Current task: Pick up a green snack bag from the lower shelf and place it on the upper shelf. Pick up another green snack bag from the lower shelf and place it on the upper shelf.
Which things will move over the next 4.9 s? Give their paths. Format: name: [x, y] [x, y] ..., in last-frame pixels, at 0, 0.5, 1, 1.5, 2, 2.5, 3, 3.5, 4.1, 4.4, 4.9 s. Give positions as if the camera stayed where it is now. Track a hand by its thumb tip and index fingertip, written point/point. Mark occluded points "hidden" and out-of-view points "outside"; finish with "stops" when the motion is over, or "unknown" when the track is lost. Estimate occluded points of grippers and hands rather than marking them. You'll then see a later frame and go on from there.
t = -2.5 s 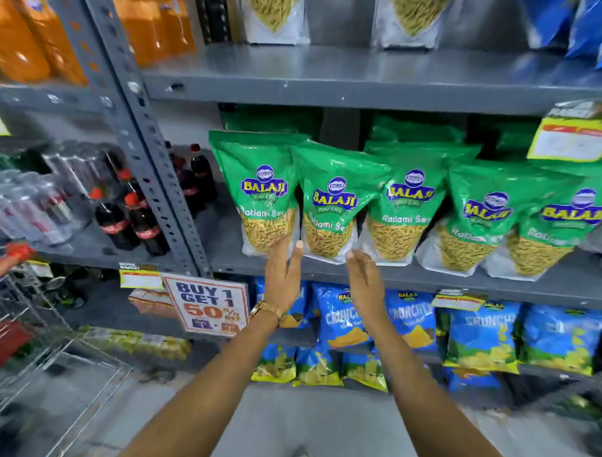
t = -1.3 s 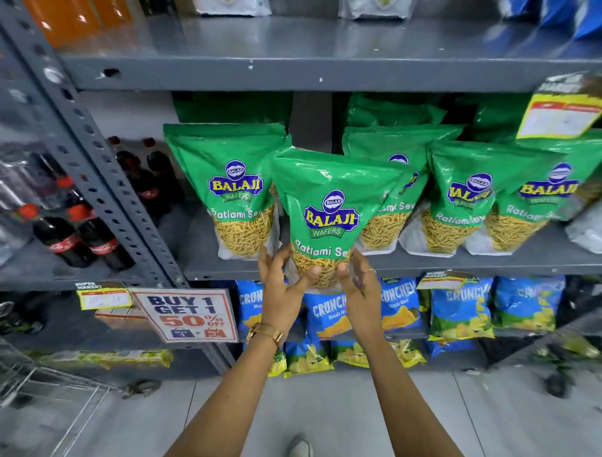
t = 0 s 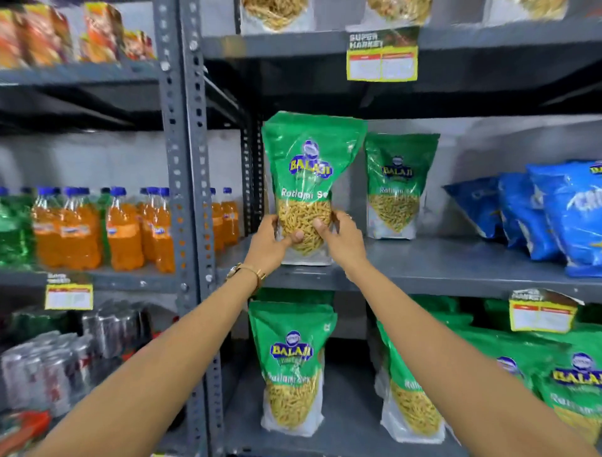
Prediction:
green Balaji snack bag: [307, 187] [297, 185] [297, 184] [294, 189] stops
green Balaji snack bag: [503, 367] [503, 367] [503, 367] [503, 367] [503, 367] [494, 380] [507, 403] [530, 410] [485, 174] [430, 188] [409, 188]
left hand: [305, 232]/[287, 218] [294, 239]/[268, 210] [291, 237]/[267, 217] [351, 335]/[335, 294] [469, 441]/[447, 413] [516, 423]/[465, 392] [520, 455]/[481, 420] outside [501, 234]/[450, 226] [434, 221]/[407, 215] [404, 233]/[384, 212]
right hand: [314, 219]/[320, 215] [303, 218]/[311, 221] [305, 224]/[312, 232] [394, 326]/[389, 308] outside [521, 427]/[515, 406] outside/[538, 438] outside [524, 228]/[523, 222] [453, 220]/[450, 218] [423, 220]/[428, 222]

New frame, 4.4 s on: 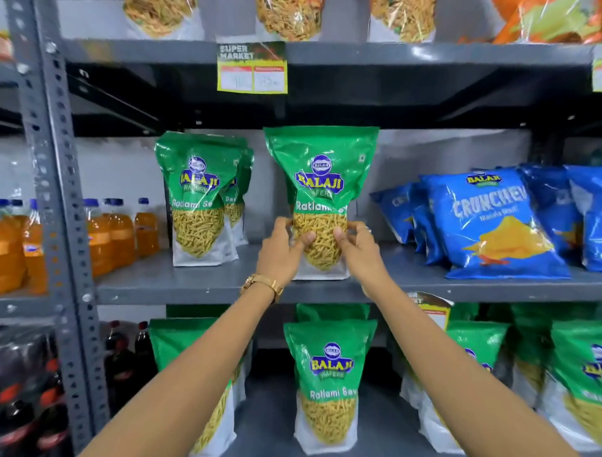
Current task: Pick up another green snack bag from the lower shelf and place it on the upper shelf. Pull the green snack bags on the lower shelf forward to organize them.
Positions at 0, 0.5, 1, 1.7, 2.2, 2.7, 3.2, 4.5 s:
green Balaji snack bag: [321, 198] [316, 197] [320, 196] [317, 246] stops
green Balaji snack bag: [188, 363] [188, 363] [188, 363] [188, 363] [188, 363] [198, 380] [202, 380] [187, 394]
left hand: [316, 231]/[298, 224] [309, 242]/[293, 221] [313, 246]/[296, 214] [236, 324]/[237, 306] [154, 378]/[172, 375] [164, 370]/[197, 365] [157, 389]/[178, 379] [288, 373]/[307, 368]
right hand: [336, 229]/[339, 227] [325, 229]/[334, 230] [331, 230]/[336, 222] [291, 314]/[279, 311] [255, 369]/[263, 369] [234, 364]/[221, 369] [247, 370]/[250, 366] [345, 380]/[328, 382]

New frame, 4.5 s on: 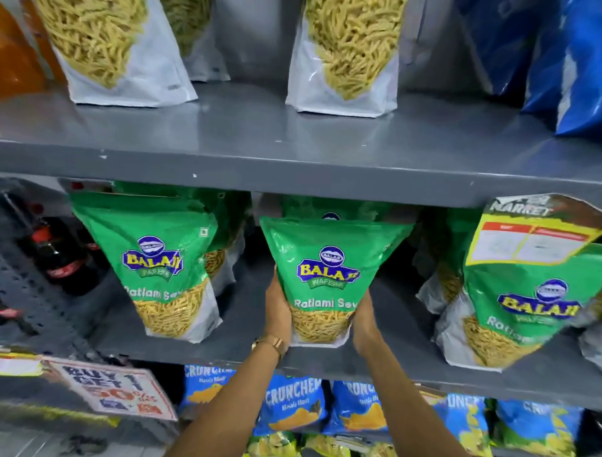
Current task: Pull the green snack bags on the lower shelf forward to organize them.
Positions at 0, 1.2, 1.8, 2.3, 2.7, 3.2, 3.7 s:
green Balaji snack bag: [326, 281] [313, 283] stops
green Balaji snack bag: [522, 311] [522, 311] [476, 300] [489, 301] [525, 305] stops
left hand: [283, 268]/[307, 266] [474, 317]/[452, 292] [456, 289]/[487, 289] [445, 293]/[453, 280] outside outside outside
right hand: [354, 280]/[333, 281] outside/[598, 330] [520, 285]/[483, 279] [564, 293]/[524, 279] outside outside outside

